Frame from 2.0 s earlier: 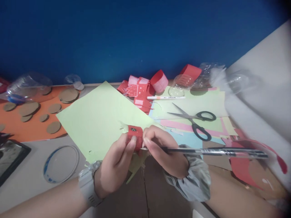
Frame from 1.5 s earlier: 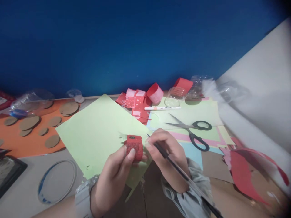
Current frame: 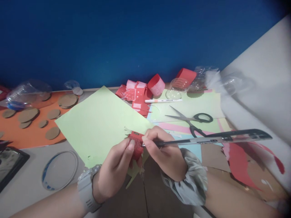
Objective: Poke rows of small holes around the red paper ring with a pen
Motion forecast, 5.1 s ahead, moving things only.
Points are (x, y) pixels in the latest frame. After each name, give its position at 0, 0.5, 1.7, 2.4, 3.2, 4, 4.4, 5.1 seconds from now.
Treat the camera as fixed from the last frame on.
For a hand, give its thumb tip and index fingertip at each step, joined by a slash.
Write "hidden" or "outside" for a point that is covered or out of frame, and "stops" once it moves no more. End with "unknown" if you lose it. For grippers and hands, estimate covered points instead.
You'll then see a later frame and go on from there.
black gel pen: (207, 140) (207, 140) (209, 147) (206, 158) (205, 158) (216, 147) (218, 154) (210, 155)
right hand: (142, 137)/(150, 149) (143, 137)/(149, 149) (141, 144)/(148, 153) (138, 149)/(145, 158) (142, 150)/(145, 153) (148, 135)/(154, 149) (144, 138)/(151, 151) (142, 143)/(150, 154)

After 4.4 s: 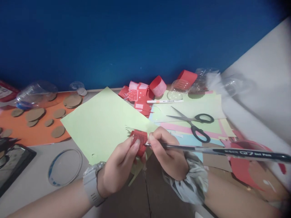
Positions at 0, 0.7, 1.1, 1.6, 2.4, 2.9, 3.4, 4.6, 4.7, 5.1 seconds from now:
black gel pen: (218, 151) (211, 152) (209, 157) (206, 157) (203, 165) (201, 169) (207, 157) (220, 148) (220, 148) (217, 146)
left hand: (140, 139)/(142, 157) (140, 140)/(140, 156) (139, 140)/(141, 160) (139, 140)/(140, 159) (139, 139)/(140, 159) (139, 139)/(139, 157) (137, 138)/(145, 152) (141, 141)/(143, 159) stops
right hand: (146, 136)/(154, 149) (145, 141)/(153, 152) (145, 143)/(152, 154) (146, 143)/(152, 153) (143, 148)/(149, 158) (142, 150)/(148, 161) (159, 139)/(158, 147) (151, 133)/(155, 148) stops

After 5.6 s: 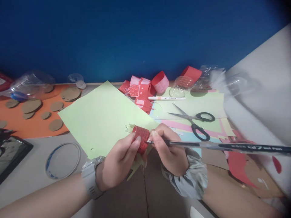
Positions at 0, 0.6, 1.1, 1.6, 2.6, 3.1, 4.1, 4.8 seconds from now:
black gel pen: (219, 147) (216, 155) (213, 168) (212, 173) (219, 163) (229, 163) (225, 152) (220, 164)
left hand: (141, 137)/(143, 157) (140, 137)/(141, 155) (140, 136)/(140, 151) (140, 136)/(139, 151) (140, 135)/(145, 148) (138, 135)/(150, 156) (141, 135)/(141, 156) (140, 135)/(140, 157)
right hand: (150, 132)/(154, 146) (147, 139)/(152, 150) (145, 144)/(153, 157) (144, 147)/(155, 161) (155, 138)/(157, 151) (163, 139)/(160, 148) (149, 134)/(153, 147) (146, 142)/(151, 154)

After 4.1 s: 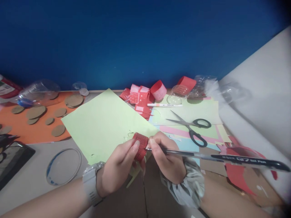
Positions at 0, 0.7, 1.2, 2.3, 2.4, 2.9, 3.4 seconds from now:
black gel pen: (217, 157) (213, 169) (207, 178) (212, 167) (212, 166) (210, 160) (206, 164)
right hand: (148, 140)/(152, 153) (145, 148)/(150, 159) (144, 151)/(151, 165) (156, 147)/(155, 155) (155, 147)/(155, 155) (150, 142)/(153, 155) (147, 145)/(152, 158)

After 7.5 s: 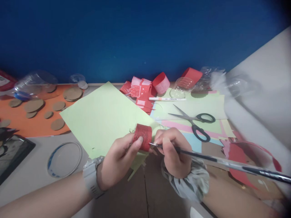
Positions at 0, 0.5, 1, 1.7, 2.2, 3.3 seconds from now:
black gel pen: (220, 161) (219, 154) (217, 156) (215, 163) (214, 166) (212, 181)
left hand: (143, 139)/(150, 153) (145, 140)/(147, 155) (144, 140)/(145, 154) (144, 140)/(141, 154) (143, 139)/(141, 153) (143, 138)/(142, 151)
right hand: (160, 140)/(159, 147) (157, 136)/(160, 146) (156, 136)/(159, 147) (151, 142)/(159, 154) (150, 143)/(159, 157) (149, 147)/(160, 160)

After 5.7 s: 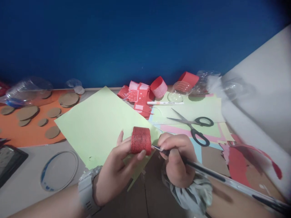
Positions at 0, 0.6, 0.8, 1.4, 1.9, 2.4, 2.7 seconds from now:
red paper ring with dark markings: (141, 140) (144, 141) (144, 143) (144, 146) stops
black gel pen: (221, 178) (224, 174) (226, 177) (224, 139) (218, 133) (217, 135) (218, 136)
left hand: (145, 150)/(154, 150) (148, 154)/(157, 152) (147, 151)/(155, 154) (145, 149)/(154, 163) (146, 150)/(153, 162) (146, 149)/(150, 163) (145, 149)/(151, 163)
right hand: (171, 151)/(162, 149) (176, 144)/(166, 146) (173, 147)/(164, 149) (160, 130)/(162, 147) (156, 128)/(161, 144) (154, 130)/(159, 146) (153, 134)/(159, 151)

